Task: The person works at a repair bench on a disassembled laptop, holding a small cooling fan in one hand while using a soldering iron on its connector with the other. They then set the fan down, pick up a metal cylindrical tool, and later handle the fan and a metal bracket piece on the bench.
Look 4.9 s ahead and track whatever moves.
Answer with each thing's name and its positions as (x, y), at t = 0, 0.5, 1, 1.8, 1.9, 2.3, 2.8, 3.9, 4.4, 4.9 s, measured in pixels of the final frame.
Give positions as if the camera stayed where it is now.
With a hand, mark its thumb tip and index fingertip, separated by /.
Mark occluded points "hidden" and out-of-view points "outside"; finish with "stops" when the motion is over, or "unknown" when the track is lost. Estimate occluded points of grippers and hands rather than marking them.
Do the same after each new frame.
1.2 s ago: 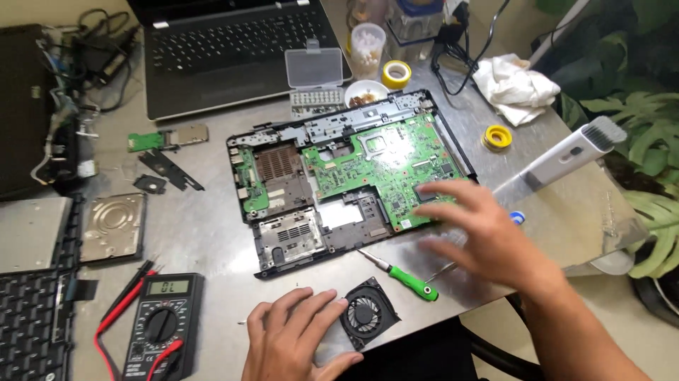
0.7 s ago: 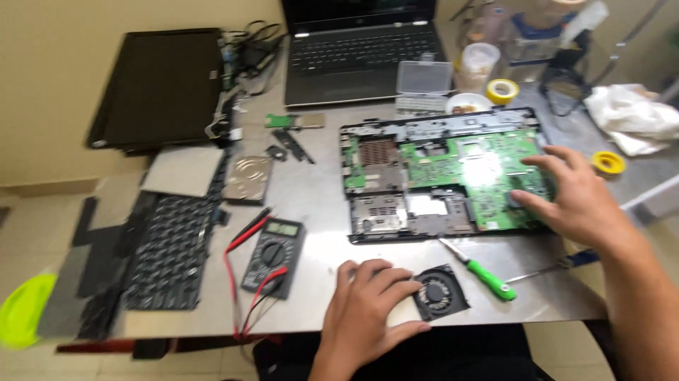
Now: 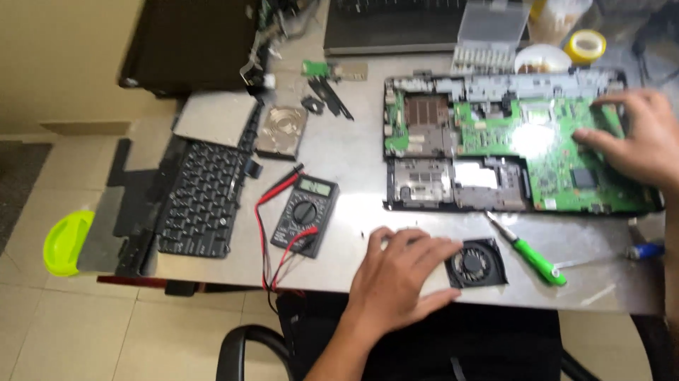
laptop base with green motherboard: (511, 143) (512, 141) (515, 138) (526, 141) (528, 138) (524, 121) (522, 130) (530, 135) (524, 139) (524, 139)
left hand: (455, 294)/(458, 243) (453, 270)/(417, 204) (358, 225)/(321, 198) (391, 120)/(373, 114) (383, 121)/(376, 115) (371, 87)/(370, 91) (366, 95)/(358, 101) (399, 110)/(390, 107) (493, 201)/(473, 147) (539, 314)/(528, 232)
right hand: (578, 134)/(597, 105) (595, 120)/(614, 97) (606, 112)/(622, 101) (638, 111)/(641, 103) (661, 107)/(661, 96) (670, 107)/(647, 90) (667, 105)/(640, 89) (649, 113)/(633, 105) outside (671, 229)/outside

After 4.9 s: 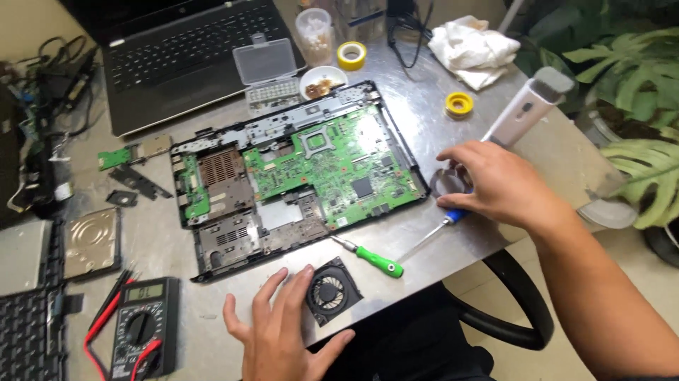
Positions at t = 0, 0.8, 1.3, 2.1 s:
metal fan cover plate with round hole: (449, 185) (466, 163) (449, 186) (353, 341)
left hand: (353, 335)/(310, 270) (332, 321)/(284, 276) (341, 328)/(285, 277) (310, 370)/(306, 367)
right hand: (441, 205)/(441, 160) (455, 142)/(455, 138) (433, 206)/(419, 198) outside/(354, 360)

